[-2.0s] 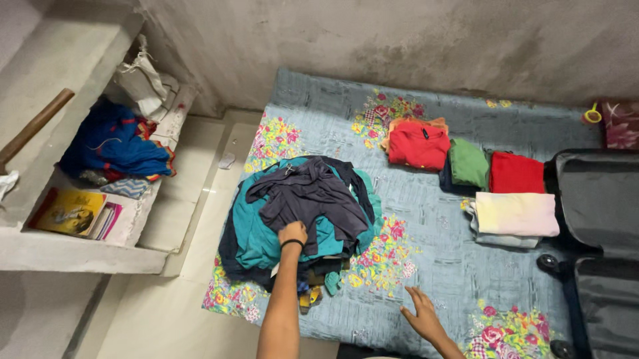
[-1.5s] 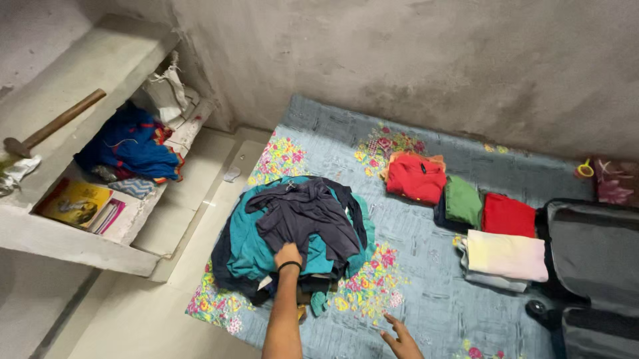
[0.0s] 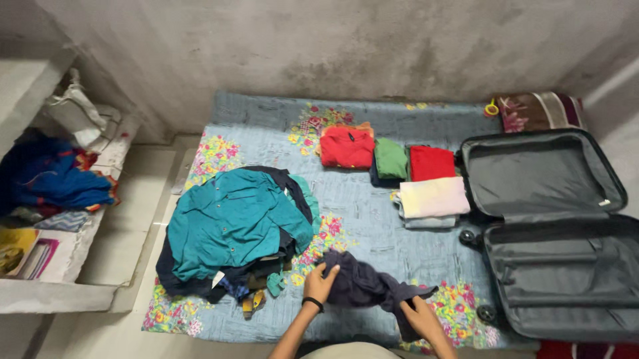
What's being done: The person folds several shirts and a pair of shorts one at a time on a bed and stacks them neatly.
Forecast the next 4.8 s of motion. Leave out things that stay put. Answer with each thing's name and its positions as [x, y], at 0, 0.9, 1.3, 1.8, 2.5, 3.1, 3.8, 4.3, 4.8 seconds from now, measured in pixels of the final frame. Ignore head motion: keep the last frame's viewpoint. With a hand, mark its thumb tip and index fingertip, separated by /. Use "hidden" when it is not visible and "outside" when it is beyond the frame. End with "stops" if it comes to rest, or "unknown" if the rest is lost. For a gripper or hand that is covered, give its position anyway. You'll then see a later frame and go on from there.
dark purple-gray shorts: [371, 288] [377, 261] [390, 278] [396, 286] [372, 262] [380, 201] [359, 242] [361, 255] [361, 259]
left hand: [337, 264]/[334, 262] [331, 257]/[322, 251] [330, 285]/[321, 285] [365, 282]/[367, 269] [287, 243]/[293, 227] [301, 163]/[309, 156] [297, 284]/[306, 264] [296, 311]/[298, 296] [343, 320]/[337, 303]
right hand: [399, 299]/[405, 301] [439, 261]/[437, 249] [428, 261]/[423, 248] [422, 279]/[416, 258] [458, 287]/[457, 269] [474, 188]/[474, 180] [422, 300]/[420, 288] [417, 325]/[417, 314] [422, 299]/[423, 298]

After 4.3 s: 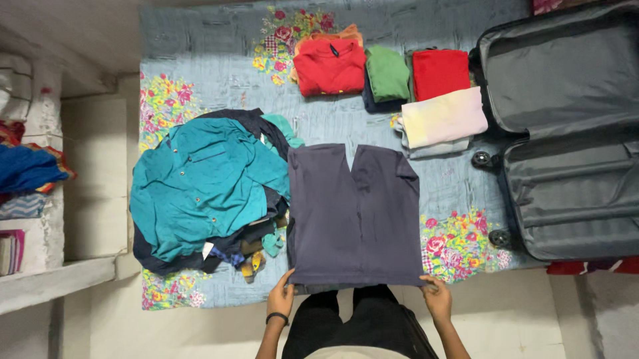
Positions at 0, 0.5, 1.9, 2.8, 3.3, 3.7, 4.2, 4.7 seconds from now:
dark purple-gray shorts: [354, 216] [355, 218] [314, 219] [304, 225] [316, 222] [326, 241] [325, 232] [322, 233]
left hand: [292, 283]/[292, 268] [341, 284]/[334, 267] [322, 293]/[316, 287] [271, 302]/[268, 299] [291, 279]/[280, 278] [322, 305]/[308, 298] [307, 237]/[294, 233] [280, 207]/[278, 207]
right hand: [419, 282]/[419, 271] [424, 251]/[425, 249] [333, 155]/[338, 158] [312, 296]/[308, 279] [328, 284]/[339, 274] [363, 293]/[359, 291] [360, 290]/[362, 281] [359, 296]/[362, 287]

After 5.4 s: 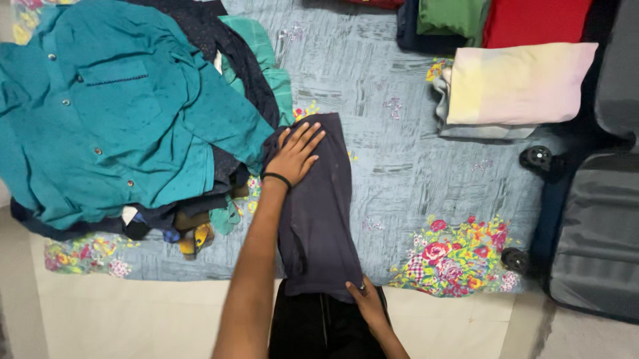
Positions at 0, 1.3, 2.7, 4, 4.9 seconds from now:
dark purple-gray shorts: [316, 204] [322, 220] [314, 190] [315, 210] [334, 218]
left hand: [321, 156]/[324, 128] [289, 295]/[297, 295] [282, 227]/[263, 216] [308, 229]/[305, 202] [305, 222]/[300, 215]
right hand: [347, 283]/[349, 269] [343, 305]/[342, 293] [338, 226]/[354, 213] [324, 232]/[335, 205] [362, 238]/[361, 228]

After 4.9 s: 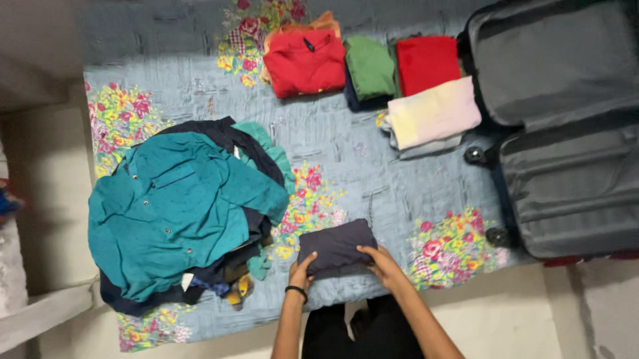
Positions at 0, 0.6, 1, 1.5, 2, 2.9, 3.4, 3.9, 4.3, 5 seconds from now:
dark purple-gray shorts: [337, 248] [433, 150] [439, 116] [441, 114] [435, 123] stops
teal button-up shirt: [178, 211] [178, 211] [178, 211] [178, 211] [178, 211] [178, 211] [173, 204] [154, 231] [238, 261] [333, 287]
left hand: [314, 251]/[309, 250] [406, 158]/[396, 151] [419, 131]/[395, 119] [441, 122]/[431, 99] [438, 127]/[428, 103] [204, 240]/[182, 224] [200, 236]/[185, 228] [185, 265]/[185, 262] [304, 301]/[301, 294] [307, 269]/[325, 264]
right hand: [360, 249]/[358, 244] [482, 152]/[476, 145] [479, 115]/[490, 99] [449, 120]/[453, 96] [455, 120]/[462, 94] [299, 250]/[296, 223] [294, 286]/[294, 258] [304, 285]/[308, 262] [279, 266]/[279, 245] [365, 289]/[359, 256]

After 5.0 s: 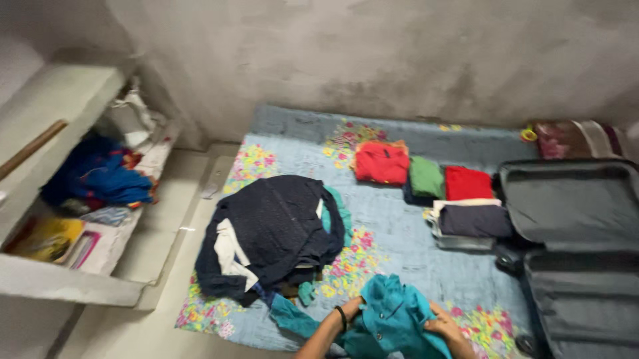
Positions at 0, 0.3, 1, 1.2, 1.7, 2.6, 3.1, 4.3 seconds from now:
teal button-up shirt: [391, 319] [416, 305] [408, 277] [423, 269] [419, 256] [414, 279] [410, 290] [463, 301]
left hand: [376, 289]/[388, 296] [373, 258]/[380, 251] [442, 284]/[460, 239] [427, 268]/[443, 225] [403, 249]/[424, 218] [383, 298]/[379, 296] [373, 344]/[369, 331] [395, 278]/[401, 267]
right hand: [426, 313]/[420, 293] [464, 343]/[464, 318] [434, 273]/[431, 258] [449, 267]/[448, 259] [471, 240]/[464, 231] [493, 340]/[495, 332] [492, 351]/[484, 337] [553, 306]/[545, 298]

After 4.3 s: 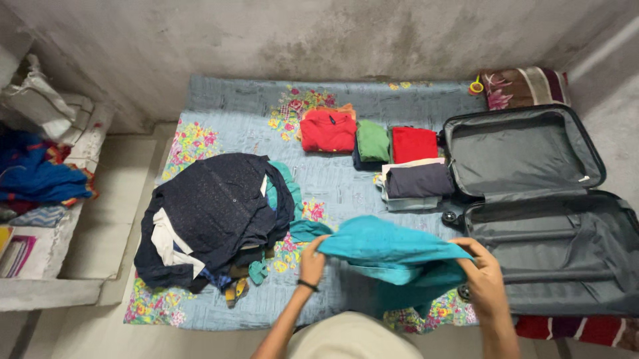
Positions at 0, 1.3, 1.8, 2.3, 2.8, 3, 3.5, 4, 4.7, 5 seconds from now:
teal button-up shirt: [394, 257] [350, 184] [339, 239] [338, 250] [338, 250] [338, 250] [338, 245] [333, 240] [337, 231] [334, 240]
left hand: [325, 247]/[329, 236] [266, 200]/[269, 194] [275, 283]/[276, 278] [266, 302]/[263, 300] [330, 269]/[331, 249] [330, 270]/[332, 251] [345, 271]/[348, 253] [344, 272]/[347, 254] [343, 269]/[346, 253] [299, 240]/[291, 228]
right hand: [455, 253]/[449, 247] [449, 223]/[441, 207] [399, 302]/[393, 295] [385, 330]/[384, 329] [348, 260]/[347, 243] [390, 235]/[391, 222] [387, 210]/[391, 210] [322, 214]/[314, 203] [326, 195]/[328, 185] [343, 253]/[343, 247]

